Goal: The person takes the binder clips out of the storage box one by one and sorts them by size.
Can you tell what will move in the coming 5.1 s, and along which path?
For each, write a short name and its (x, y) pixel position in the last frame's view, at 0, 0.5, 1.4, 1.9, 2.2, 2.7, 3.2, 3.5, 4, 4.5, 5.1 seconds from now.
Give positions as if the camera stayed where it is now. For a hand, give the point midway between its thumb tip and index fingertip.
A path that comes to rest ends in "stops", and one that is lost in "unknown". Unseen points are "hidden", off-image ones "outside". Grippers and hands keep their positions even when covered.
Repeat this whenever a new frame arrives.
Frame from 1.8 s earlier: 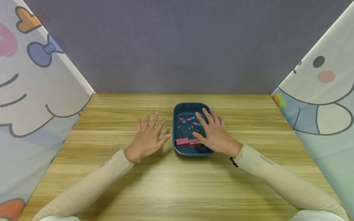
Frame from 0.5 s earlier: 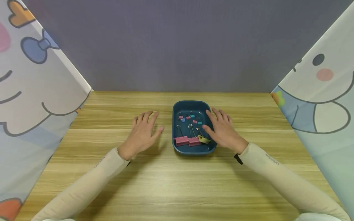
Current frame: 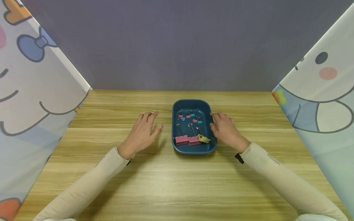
large yellow binder clip: (204, 139) (204, 139) (204, 139) (204, 139) (204, 139) (204, 139) (204, 139) (211, 140) (211, 138) (207, 131) (203, 127)
left hand: (158, 120) (160, 120) (178, 125) (189, 133) (193, 135) (200, 137) (209, 143) (208, 143) (207, 139) (204, 133) (198, 130)

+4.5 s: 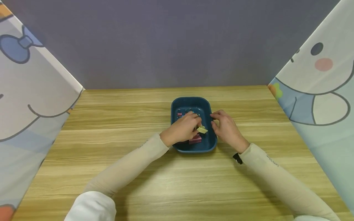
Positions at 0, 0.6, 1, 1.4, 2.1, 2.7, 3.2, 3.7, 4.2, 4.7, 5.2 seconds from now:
large yellow binder clip: (202, 130) (197, 125) (185, 122) (166, 119) (150, 116) (154, 115) stops
left hand: (199, 131) (193, 128) (179, 125) (161, 122) (146, 119) (150, 117) (150, 118) (150, 119) (151, 119) (151, 113) (157, 113)

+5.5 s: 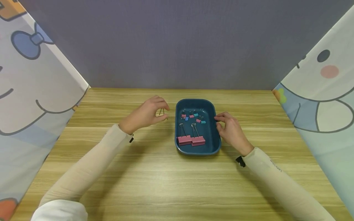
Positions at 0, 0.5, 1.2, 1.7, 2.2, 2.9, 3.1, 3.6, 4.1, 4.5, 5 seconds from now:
large pink binder clip: (198, 141) (198, 141) (198, 141) (198, 141) (198, 141) (200, 140) (200, 140) (200, 141) (200, 135) (197, 134) (182, 130)
left hand: (168, 115) (181, 122) (194, 130) (197, 137) (196, 144) (196, 145) (196, 145) (196, 143) (196, 137) (191, 135) (176, 131)

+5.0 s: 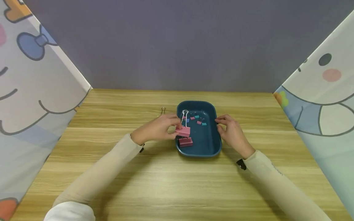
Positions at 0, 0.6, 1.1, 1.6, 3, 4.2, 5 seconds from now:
large pink binder clip: (183, 131) (160, 124) (151, 122) (148, 118) (152, 118) (156, 116) (156, 116)
left hand: (177, 133) (154, 127) (144, 124) (141, 119) (146, 120) (160, 120) (177, 127)

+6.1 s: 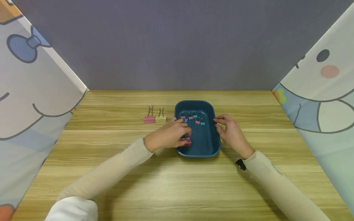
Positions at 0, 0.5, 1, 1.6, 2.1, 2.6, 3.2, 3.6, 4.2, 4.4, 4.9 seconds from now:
large pink binder clip: (186, 142) (187, 141) (187, 141) (188, 141) (188, 141) (192, 137) (183, 131) (173, 128) (151, 124) (145, 122) (136, 120)
left hand: (187, 142) (184, 146) (184, 146) (185, 145) (186, 145) (190, 140) (181, 133) (171, 130) (149, 125) (142, 124) (132, 122)

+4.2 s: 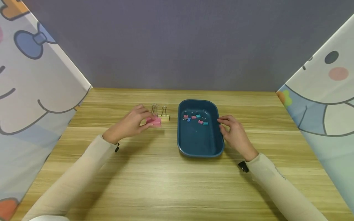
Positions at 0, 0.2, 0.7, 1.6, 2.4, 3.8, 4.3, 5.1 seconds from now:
large pink binder clip: (154, 122) (148, 121) (139, 118) (141, 118) (146, 117) (147, 114) stops
left hand: (152, 124) (145, 123) (135, 120) (136, 118) (142, 119) (173, 119) (187, 121) (190, 123)

